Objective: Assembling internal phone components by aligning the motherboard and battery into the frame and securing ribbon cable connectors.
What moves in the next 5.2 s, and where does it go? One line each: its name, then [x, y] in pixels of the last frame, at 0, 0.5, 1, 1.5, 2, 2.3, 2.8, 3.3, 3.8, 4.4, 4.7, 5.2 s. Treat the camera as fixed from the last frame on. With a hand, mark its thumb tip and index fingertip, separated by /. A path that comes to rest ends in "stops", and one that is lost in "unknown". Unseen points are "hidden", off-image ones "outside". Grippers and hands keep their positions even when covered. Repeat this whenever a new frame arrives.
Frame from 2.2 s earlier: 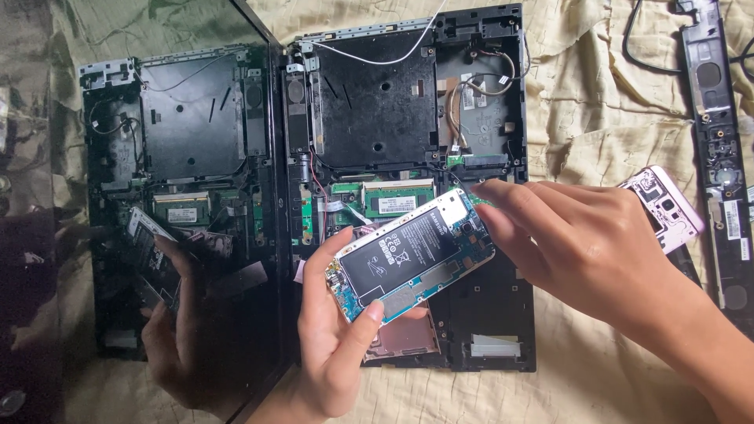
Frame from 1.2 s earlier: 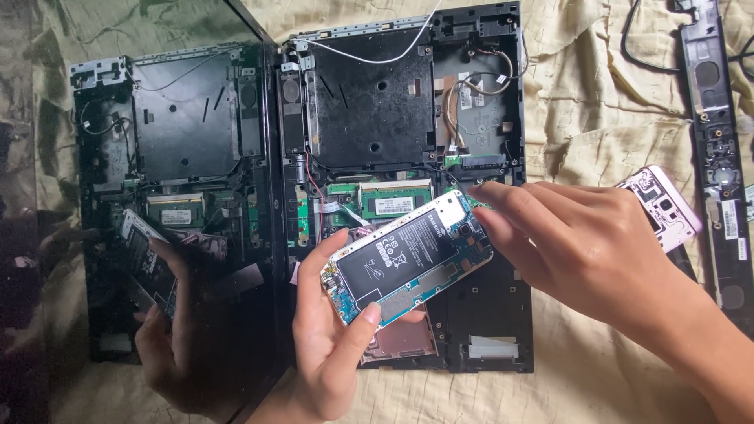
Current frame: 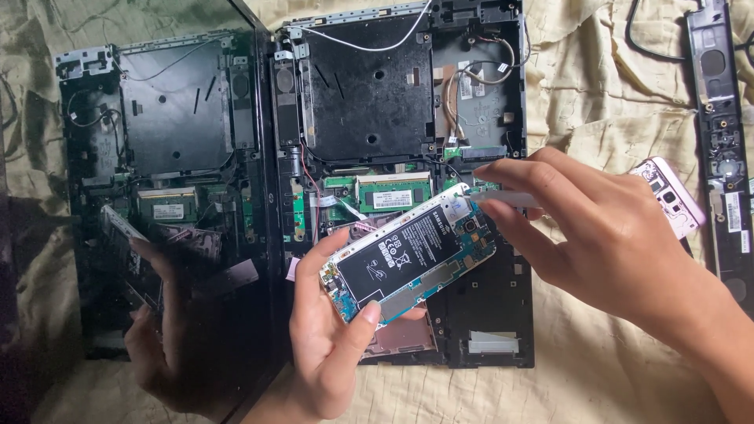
opened Samsung phone with exposed battery and blue board: [408, 256] [418, 267] [421, 271] [419, 269] stops
left hand: [371, 314]/[348, 232] [376, 338]/[359, 271] [375, 331]/[360, 255] [373, 329]/[360, 247] [372, 329]/[358, 246] [376, 322]/[361, 244] [376, 324]/[360, 244] [375, 324]/[359, 243] [375, 321]/[358, 240] stops
right hand: [496, 203]/[490, 171] [498, 197]/[490, 182] [492, 204]/[487, 187] [492, 204]/[480, 181] [490, 205]/[480, 176] [489, 204]/[480, 176] [488, 204]/[479, 176] [484, 202]/[474, 180] stops

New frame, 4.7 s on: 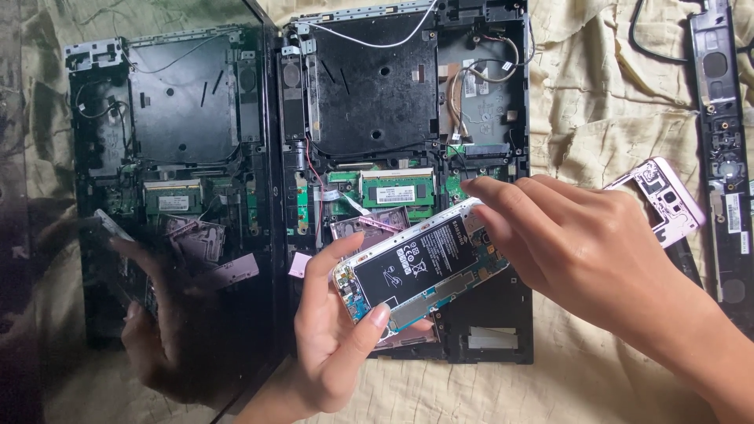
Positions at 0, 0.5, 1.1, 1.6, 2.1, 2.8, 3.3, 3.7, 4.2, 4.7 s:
right hand: [486, 200]/[478, 180] [486, 200]/[478, 180] [486, 202]/[475, 180] [485, 201]/[477, 181] [483, 201]/[477, 183] [485, 202]/[476, 184] [483, 202]/[476, 186] [484, 203]/[477, 187] [487, 202]/[475, 178] [499, 210]/[492, 180]

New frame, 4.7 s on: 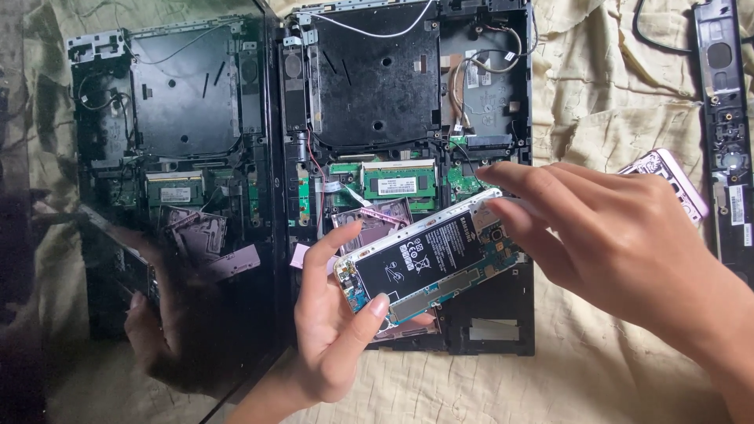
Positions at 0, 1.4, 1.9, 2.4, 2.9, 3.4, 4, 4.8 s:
opened Samsung phone with exposed battery and blue board: [429, 258] [425, 256] [430, 254] [425, 252] [425, 251] [420, 246] [402, 237] [419, 250]
slim silver precision screwdriver: [528, 205] hidden [523, 203] [551, 202] [506, 201] [512, 235] [501, 232] [552, 233]
left hand: [381, 308]/[361, 225] [379, 309]/[373, 234] [382, 305]/[373, 230] [382, 304]/[371, 230] [383, 303]/[371, 229] [377, 299]/[361, 227] [367, 289]/[344, 218] [361, 294]/[351, 210]
right hand: [501, 204]/[494, 173] [502, 196]/[494, 183] [502, 204]/[493, 173] [517, 193]/[520, 166] [497, 195]/[488, 182] [533, 237]/[525, 221] [510, 244]/[510, 234] [520, 226]/[514, 208]

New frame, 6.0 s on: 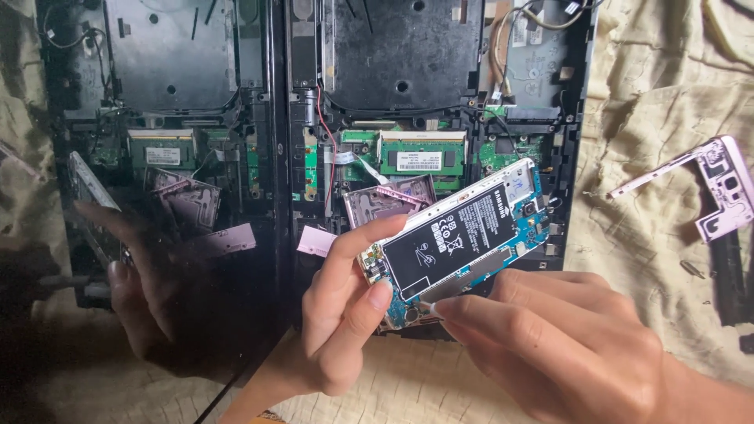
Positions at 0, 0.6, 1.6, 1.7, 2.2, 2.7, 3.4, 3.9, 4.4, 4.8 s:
opened Samsung phone with exposed battery and blue board: [455, 241] [450, 243] [455, 225] [451, 212] [482, 146] [549, 136] [557, 134] [549, 135] stops
slim silver precision screwdriver: [431, 310] [426, 308] [441, 299] [457, 264] [585, 181] hidden hidden hidden hidden hidden
left hand: [384, 292]/[403, 223] [379, 293]/[396, 215] [383, 276]/[365, 180] [392, 262]/[370, 156] [415, 190]/[387, 110] [458, 246]/[479, 193] [462, 257]/[474, 208] [459, 261]/[470, 208] stops
right hand: [458, 322]/[452, 307] [452, 321]/[445, 305] [463, 303]/[463, 297] [485, 268]/[483, 259] [552, 182]/[552, 164] [577, 191]/[567, 169] [510, 192]/[505, 169] [518, 186]/[515, 169] [504, 186]/[506, 176] [511, 181]/[502, 167]

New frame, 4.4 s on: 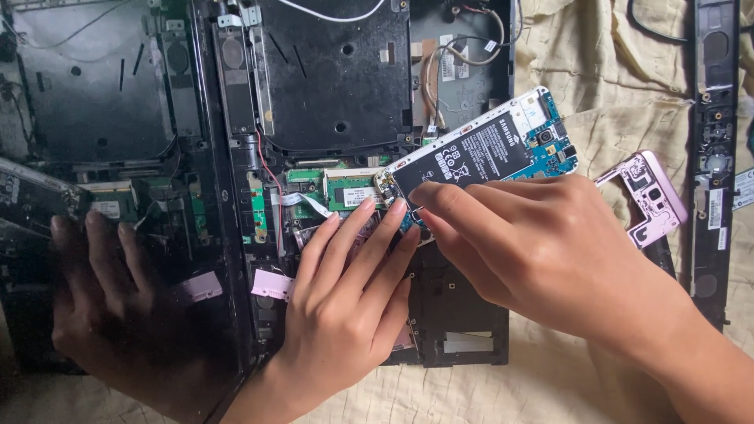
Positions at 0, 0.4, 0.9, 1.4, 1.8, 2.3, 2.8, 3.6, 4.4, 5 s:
right hand: [438, 212]/[437, 203] [443, 207]/[433, 195] [443, 215]/[435, 202] [435, 253]/[405, 210] [430, 247]/[421, 205] [436, 264]/[374, 206] [438, 278]/[376, 215] [427, 260]/[367, 219] [431, 262]/[357, 219] [442, 265]/[362, 212]

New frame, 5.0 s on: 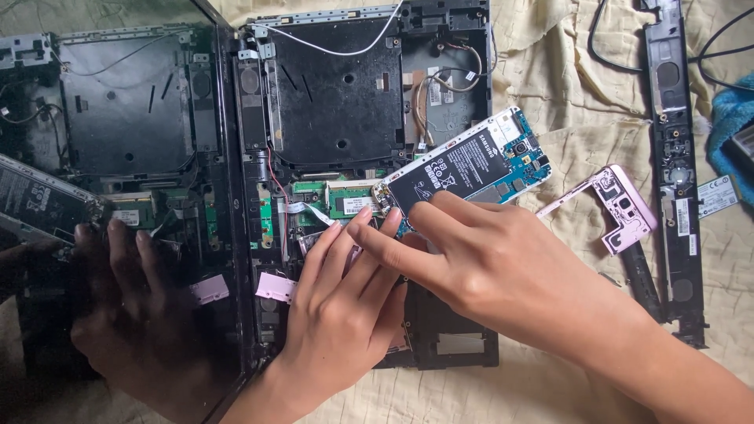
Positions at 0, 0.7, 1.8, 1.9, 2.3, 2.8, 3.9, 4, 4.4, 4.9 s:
right hand: [433, 264]/[362, 214] [419, 237]/[403, 205] [447, 255]/[396, 211] [445, 258]/[396, 209] [441, 254]/[401, 207] [427, 245]/[432, 229] [437, 253]/[406, 209] [440, 254]/[400, 208] [435, 245]/[403, 205] [449, 252]/[415, 209]

